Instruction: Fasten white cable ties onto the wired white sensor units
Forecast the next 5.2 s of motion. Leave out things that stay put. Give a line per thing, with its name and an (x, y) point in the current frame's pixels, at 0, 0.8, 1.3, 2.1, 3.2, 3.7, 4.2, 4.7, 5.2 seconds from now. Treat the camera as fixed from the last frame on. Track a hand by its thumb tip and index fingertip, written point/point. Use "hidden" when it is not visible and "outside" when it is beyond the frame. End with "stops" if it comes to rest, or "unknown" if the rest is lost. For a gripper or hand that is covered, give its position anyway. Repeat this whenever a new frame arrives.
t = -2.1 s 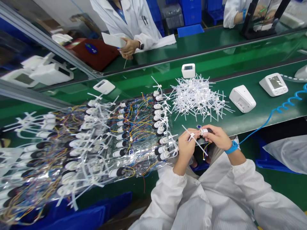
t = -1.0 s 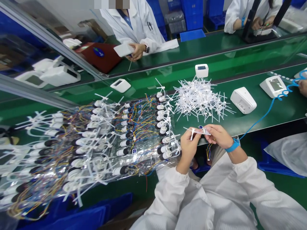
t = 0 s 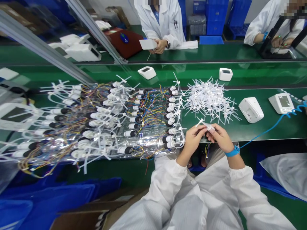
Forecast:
wired white and black sensor unit: (211, 129) (211, 132) (213, 131) (219, 129) (217, 129) (217, 122) (220, 125) (213, 128) (217, 124)
white cross-shaped cable tie: (202, 123) (201, 133) (202, 130) (218, 123) (213, 123) (212, 120) (215, 123) (207, 123) (207, 124)
left hand: (206, 128)/(208, 128) (209, 132)/(207, 133) (208, 131)/(209, 130) (204, 128)/(209, 124) (208, 128)/(207, 125) (197, 123)/(199, 121) (200, 122)/(200, 120) (202, 124)/(202, 121) (201, 125)/(203, 116)
right hand: (208, 129)/(207, 131) (207, 135)/(209, 131) (208, 133)/(212, 129) (217, 126)/(219, 128) (216, 123)/(210, 123) (212, 122)/(210, 122) (212, 124)/(217, 120) (206, 127)/(201, 125) (207, 123)/(206, 123)

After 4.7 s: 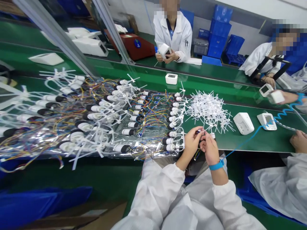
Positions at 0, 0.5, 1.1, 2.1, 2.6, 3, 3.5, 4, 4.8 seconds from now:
wired white and black sensor unit: (212, 135) (216, 133) hidden (218, 132) stops
white cross-shaped cable tie: (207, 130) (207, 131) (207, 131) (217, 129) stops
right hand: (206, 134)/(201, 132) (208, 130)/(206, 130) (207, 131)/(209, 132) (204, 133)/(207, 129) (204, 133)/(205, 131) (204, 133)/(205, 133) stops

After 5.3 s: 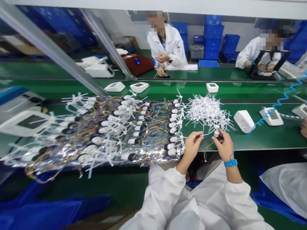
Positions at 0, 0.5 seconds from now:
wired white and black sensor unit: (217, 134) (214, 141)
white cross-shaped cable tie: (216, 128) (221, 133)
left hand: (201, 136)/(202, 133) (211, 142)/(211, 138)
right hand: (213, 136)/(217, 130) (214, 143)/(216, 133)

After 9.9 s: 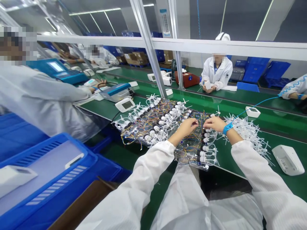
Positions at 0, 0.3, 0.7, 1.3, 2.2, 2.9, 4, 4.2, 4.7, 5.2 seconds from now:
wired white and black sensor unit: hidden hidden hidden hidden (293, 175) (255, 166) (250, 164) (250, 164) (252, 163) (248, 160)
wired white and black sensor unit: hidden hidden hidden hidden (247, 145) (228, 153) (226, 153) (226, 153) (229, 152) hidden
left hand: (197, 125)/(198, 126) (193, 119)/(192, 121) (186, 108)/(183, 110) (186, 90)/(184, 90) (279, 108)/(260, 107) (223, 135)/(224, 135) (201, 182)/(203, 180) (230, 204)/(240, 199) (231, 162)/(233, 153) (229, 153)/(231, 154)
right hand: (203, 126)/(204, 128) (207, 128)/(206, 130) (206, 131)/(205, 132) (204, 129)/(202, 129) (231, 164)/(240, 142) (246, 166)/(245, 158) (245, 165)/(244, 157) (245, 164)/(244, 157) (247, 163)/(246, 156) (244, 159)/(243, 153)

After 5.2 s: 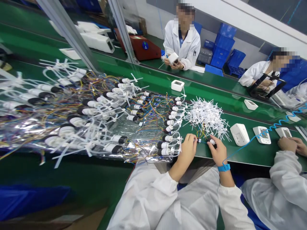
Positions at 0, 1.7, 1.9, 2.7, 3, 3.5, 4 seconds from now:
wired white and black sensor unit: (213, 143) (208, 141) (208, 141) (208, 141) (210, 149) (198, 192) (185, 180)
wired white and black sensor unit: hidden hidden (203, 136) (213, 133) (210, 140) stops
right hand: (209, 142)/(209, 136) (207, 120)/(208, 126) (207, 124)/(207, 129) (225, 119)/(219, 121) (221, 137)/(214, 141) (216, 157)/(215, 146) (228, 128)/(228, 125)

